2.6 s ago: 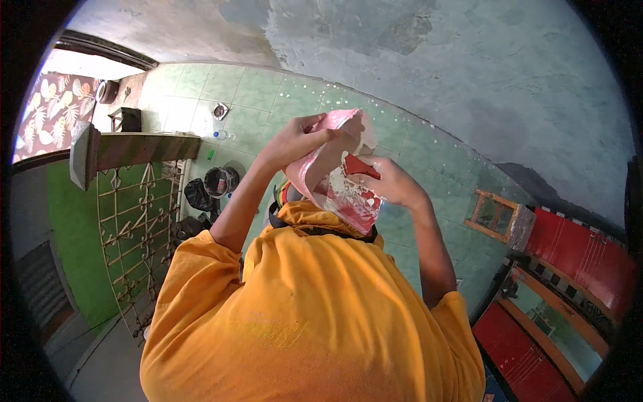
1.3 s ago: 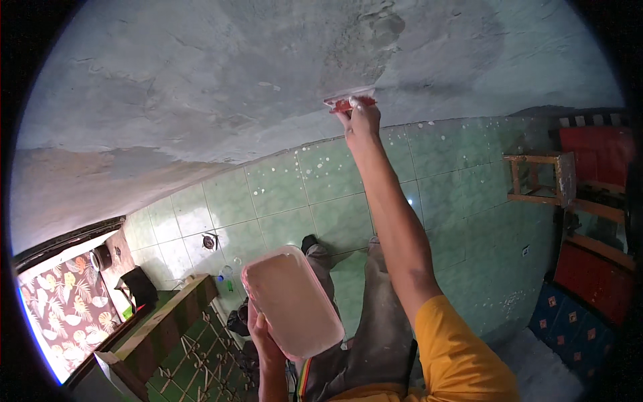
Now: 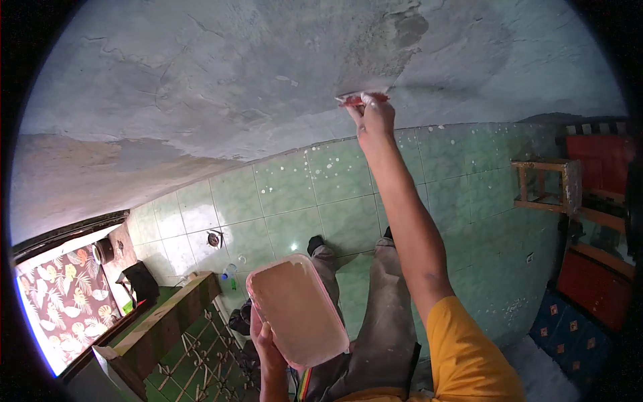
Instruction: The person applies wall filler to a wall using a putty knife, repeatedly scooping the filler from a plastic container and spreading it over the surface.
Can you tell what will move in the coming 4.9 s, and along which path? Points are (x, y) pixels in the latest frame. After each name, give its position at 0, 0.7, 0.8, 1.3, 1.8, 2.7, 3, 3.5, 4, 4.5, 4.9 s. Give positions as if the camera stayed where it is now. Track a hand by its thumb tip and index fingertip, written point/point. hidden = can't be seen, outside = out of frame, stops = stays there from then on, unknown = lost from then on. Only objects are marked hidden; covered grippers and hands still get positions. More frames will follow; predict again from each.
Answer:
pink plastic filler container: (297, 312) (290, 313) (288, 314) (292, 315) (298, 313) (289, 328) (288, 325) (259, 324) (250, 317) (256, 313) (256, 317)
red putty knife: (363, 98) (354, 86) (367, 87) (367, 95) (391, 94) (475, 17) (383, 102) (408, 46) (357, 71) (362, 124) (396, 62)
left hand: (263, 320)/(263, 292) (256, 322)/(258, 293) (256, 323)/(256, 292) (260, 323)/(259, 293) (264, 326)/(263, 291) (248, 340)/(251, 293) (246, 339)/(249, 293) (222, 337)/(230, 293) (214, 326)/(222, 291) (220, 323)/(227, 289) (220, 321)/(225, 288)
right hand: (363, 92)/(364, 87) (357, 85)/(355, 81) (374, 92)/(368, 88) (368, 96)/(370, 90) (392, 89)/(392, 85) (498, 29)/(487, 19) (386, 99)/(386, 94) (424, 59)/(421, 50) (360, 64)/(361, 57) (361, 122)/(366, 118) (407, 68)/(406, 60)

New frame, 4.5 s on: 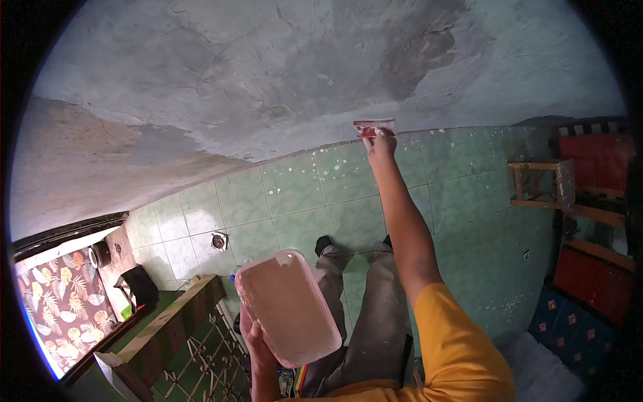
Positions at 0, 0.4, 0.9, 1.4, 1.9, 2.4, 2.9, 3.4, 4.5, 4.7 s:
pink plastic filler container: (288, 308) (291, 310) (419, 297) (515, 283) (508, 299) (519, 344) (527, 311) (540, 331) (397, 265) (372, 286)
red putty knife: (374, 128) (420, 73) (502, 267) (551, 267) (554, 217) (597, 276) (588, 302) (610, 259) (456, 306) (446, 276)
left hand: (256, 319)/(253, 286) (257, 316)/(255, 284) (379, 328)/(341, 262) (501, 314)/(470, 257) (485, 333)/(467, 274) (514, 371)/(484, 323) (521, 339)/(488, 292) (557, 354)/(512, 256) (381, 260)/(347, 223) (345, 291)/(321, 262)
right hand: (373, 125)/(376, 122) (429, 79)/(427, 71) (523, 260)/(513, 250) (555, 280)/(557, 258) (562, 233)/(556, 213) (614, 265)/(617, 237) (586, 311)/(601, 279) unknown

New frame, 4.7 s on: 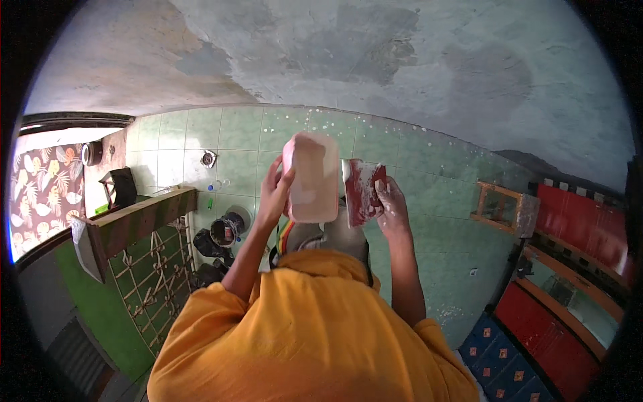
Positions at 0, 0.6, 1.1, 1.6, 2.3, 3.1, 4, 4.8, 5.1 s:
pink plastic filler container: (311, 178) (257, 191) (210, 196) (206, 207) (203, 205) (202, 203) (196, 193) (211, 189) (219, 190)
red putty knife: (364, 190) (308, 130) (280, 107) (284, 110) (282, 111) (294, 102) (280, 85) (304, 100) (300, 102)
left hand: (293, 168)/(286, 154) (237, 190)/(236, 181) (190, 196)/(191, 194) (180, 209)/(189, 203) (184, 208)/(186, 207) (177, 208)/(183, 203) (171, 197)/(180, 192) (187, 191)/(191, 186) (195, 193)/(200, 187)
right hand: (379, 180)/(373, 176) (311, 129)/(312, 130) (280, 106)/(282, 104) (283, 110)/(286, 108) (281, 111)/(284, 109) (291, 102)/(295, 100) (280, 85)/(284, 81) (304, 103)/(306, 101) (300, 102)/(302, 99)

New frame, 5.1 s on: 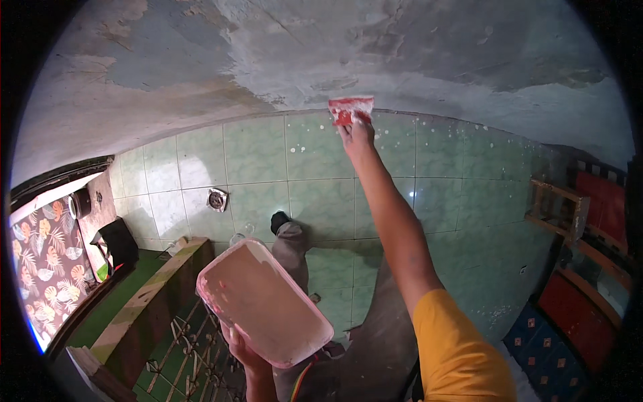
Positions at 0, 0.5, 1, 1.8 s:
pink plastic filler container: (264, 303) (264, 288) (367, 250) (283, 244)
red putty knife: (351, 110) (383, 97) (414, 234) (350, 125)
left hand: (227, 326)/(227, 298) (234, 301)/(221, 273) (347, 258)/(318, 213) (259, 259)/(244, 234)
right hand: (351, 110)/(352, 105) (396, 108)/(390, 100) (427, 238)/(427, 229) (355, 124)/(355, 122)

